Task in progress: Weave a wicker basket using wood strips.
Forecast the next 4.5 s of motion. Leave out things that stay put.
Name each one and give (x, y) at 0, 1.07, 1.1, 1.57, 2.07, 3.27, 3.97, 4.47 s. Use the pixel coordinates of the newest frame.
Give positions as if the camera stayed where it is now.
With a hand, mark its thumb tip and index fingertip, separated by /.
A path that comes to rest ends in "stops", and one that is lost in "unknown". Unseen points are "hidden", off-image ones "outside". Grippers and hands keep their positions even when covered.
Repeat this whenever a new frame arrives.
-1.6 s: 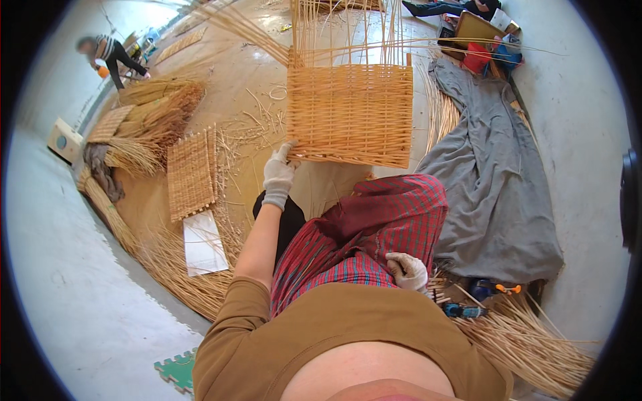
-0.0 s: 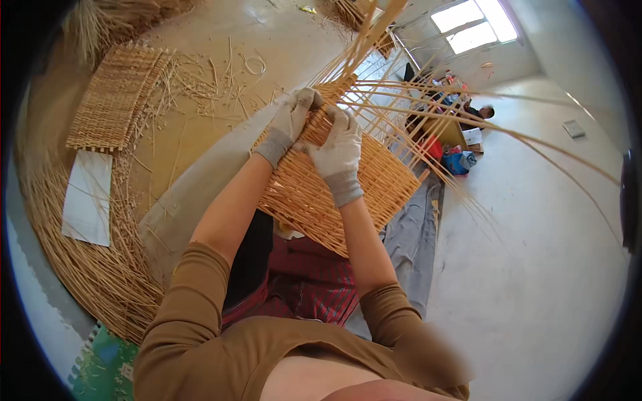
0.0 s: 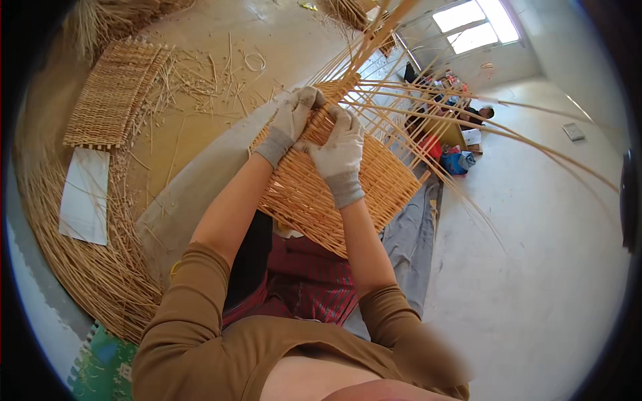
woven wicker basket: (336, 175) (312, 167) (311, 167) (318, 169) (328, 178) (325, 188) (334, 190) (323, 186)
left hand: (307, 88)/(317, 101) (342, 122)/(328, 94) (342, 123)/(329, 94) (338, 122)/(329, 100) (343, 109)/(336, 88) (311, 111)/(294, 81) (306, 143)/(280, 116) (298, 141)/(273, 125)
right hand: (295, 144)/(334, 109) (339, 79)/(347, 81) (344, 77)/(348, 80) (348, 74)/(339, 83) (345, 78)/(338, 83) (375, 153)/(367, 152) (356, 179)/(350, 172) (358, 95)/(349, 85)

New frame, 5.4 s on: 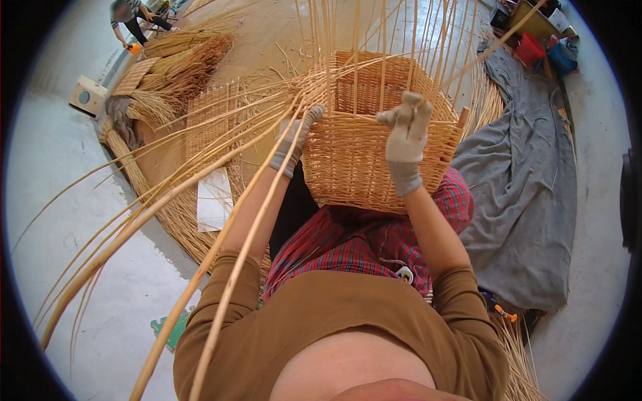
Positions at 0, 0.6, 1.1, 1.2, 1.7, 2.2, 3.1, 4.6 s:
left hand: (322, 109)/(313, 112) (322, 148)/(292, 133) (369, 122)/(369, 125) (371, 120)/(372, 126) (397, 155)/(414, 127) (386, 164)/(394, 143) (251, 132)/(245, 122) (389, 128)/(387, 132)
right hand: (402, 105)/(404, 91) (409, 125)/(409, 119) (405, 110)/(415, 88) (383, 65)/(376, 29) (441, 102)/(443, 89) (409, 163)/(404, 155) (296, 176)/(274, 171) (413, 86)/(405, 62)

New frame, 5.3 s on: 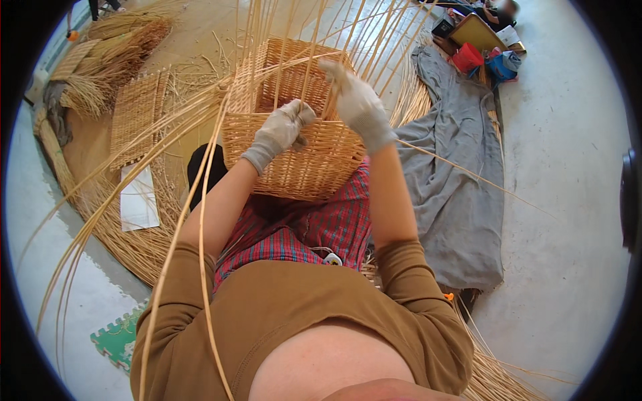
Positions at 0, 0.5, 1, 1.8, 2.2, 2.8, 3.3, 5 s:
woven wicker basket: (295, 120) (297, 121) (297, 123) (305, 120) (303, 112) (294, 117) (294, 117) (308, 119)
left hand: (315, 112)/(312, 118) (315, 119)/(314, 118) (334, 138)/(359, 118) (319, 103)/(319, 97) (412, 127)/(419, 96) (198, 121)/(196, 115) (215, 127)/(210, 97) (261, 116)/(257, 102)
right hand: (340, 91)/(332, 61) (376, 103)/(404, 84) (436, 107)/(438, 104) (369, 121)/(378, 113) (362, 113)/(377, 110) (278, 137)/(286, 122) (232, 222)/(242, 217) (332, 119)/(333, 109)

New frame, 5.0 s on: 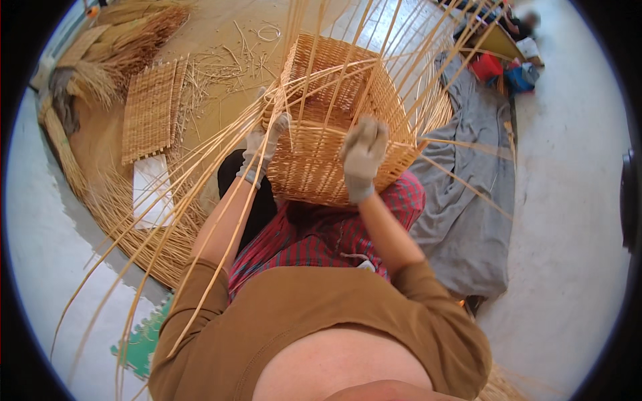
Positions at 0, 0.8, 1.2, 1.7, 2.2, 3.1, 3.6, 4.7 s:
woven wicker basket: (336, 125) (320, 126) (329, 126) (332, 129) (335, 129) (334, 128) (327, 126) (320, 123)
left hand: (282, 120)/(275, 103) (320, 120)/(311, 121) (342, 150)/(365, 125) (253, 157)/(243, 134) (245, 129)/(248, 134) (294, 118)/(292, 118) (323, 144)/(343, 117) (367, 146)/(384, 128)
right hand: (366, 130)/(365, 118) (375, 111)/(387, 98) (433, 143)/(444, 131) (269, 84)/(306, 85) (248, 52)/(269, 33) (328, 90)/(329, 71) (368, 87)/(375, 64) (434, 116)/(457, 107)

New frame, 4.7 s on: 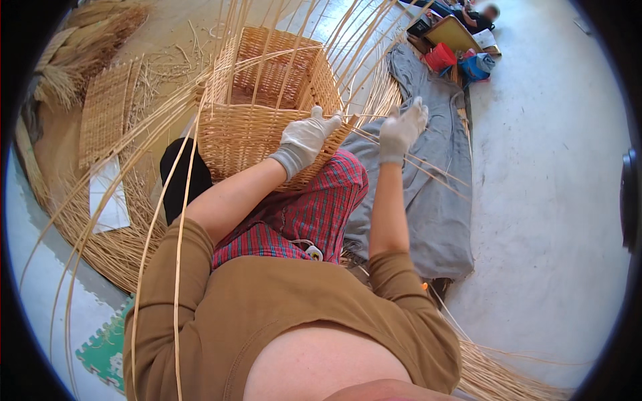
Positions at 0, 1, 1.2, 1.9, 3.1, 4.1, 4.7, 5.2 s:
left hand: (319, 131)/(336, 114) (216, 105)/(208, 69) (232, 123)/(215, 107) (231, 122)/(218, 105) (240, 148)/(239, 124) (208, 128)/(198, 100) (229, 137)/(236, 107) (224, 127)/(238, 93)
right hand: (388, 104)/(412, 94) (251, 172)/(250, 170) (312, 109)/(309, 103) (324, 124)/(326, 117) (243, 109)/(256, 89) (262, 30)/(251, 18) (315, 88)/(300, 99) (264, 45)/(273, 19)

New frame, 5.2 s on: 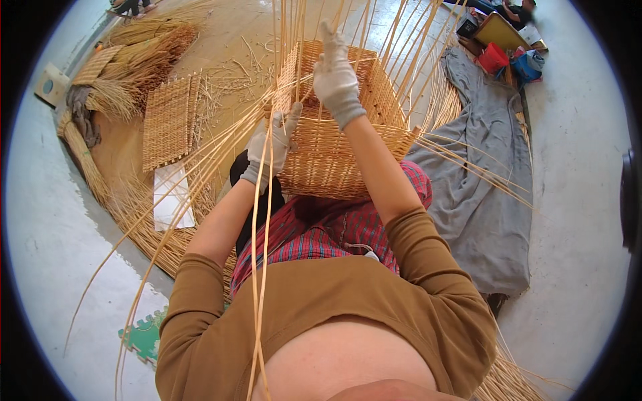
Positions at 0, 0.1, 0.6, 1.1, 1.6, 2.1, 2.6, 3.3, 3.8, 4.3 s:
left hand: (285, 139)/(297, 107) (286, 141)/(300, 111) (291, 129)/(317, 102) (328, 138)/(356, 114) (380, 140)/(399, 124) (363, 110)/(369, 104) (296, 143)/(292, 132) (278, 123)/(272, 91) (291, 113)/(279, 97) (308, 122)/(301, 110)
right hand: (316, 62)/(321, 37) (343, 78)/(353, 58) (360, 131)/(350, 127) (403, 104)/(429, 82) (463, 137)/(467, 125) (395, 130)/(412, 114) (412, 114)/(419, 112) (317, 165)/(313, 162) (303, 50)/(304, 22) (372, 141)/(376, 134)

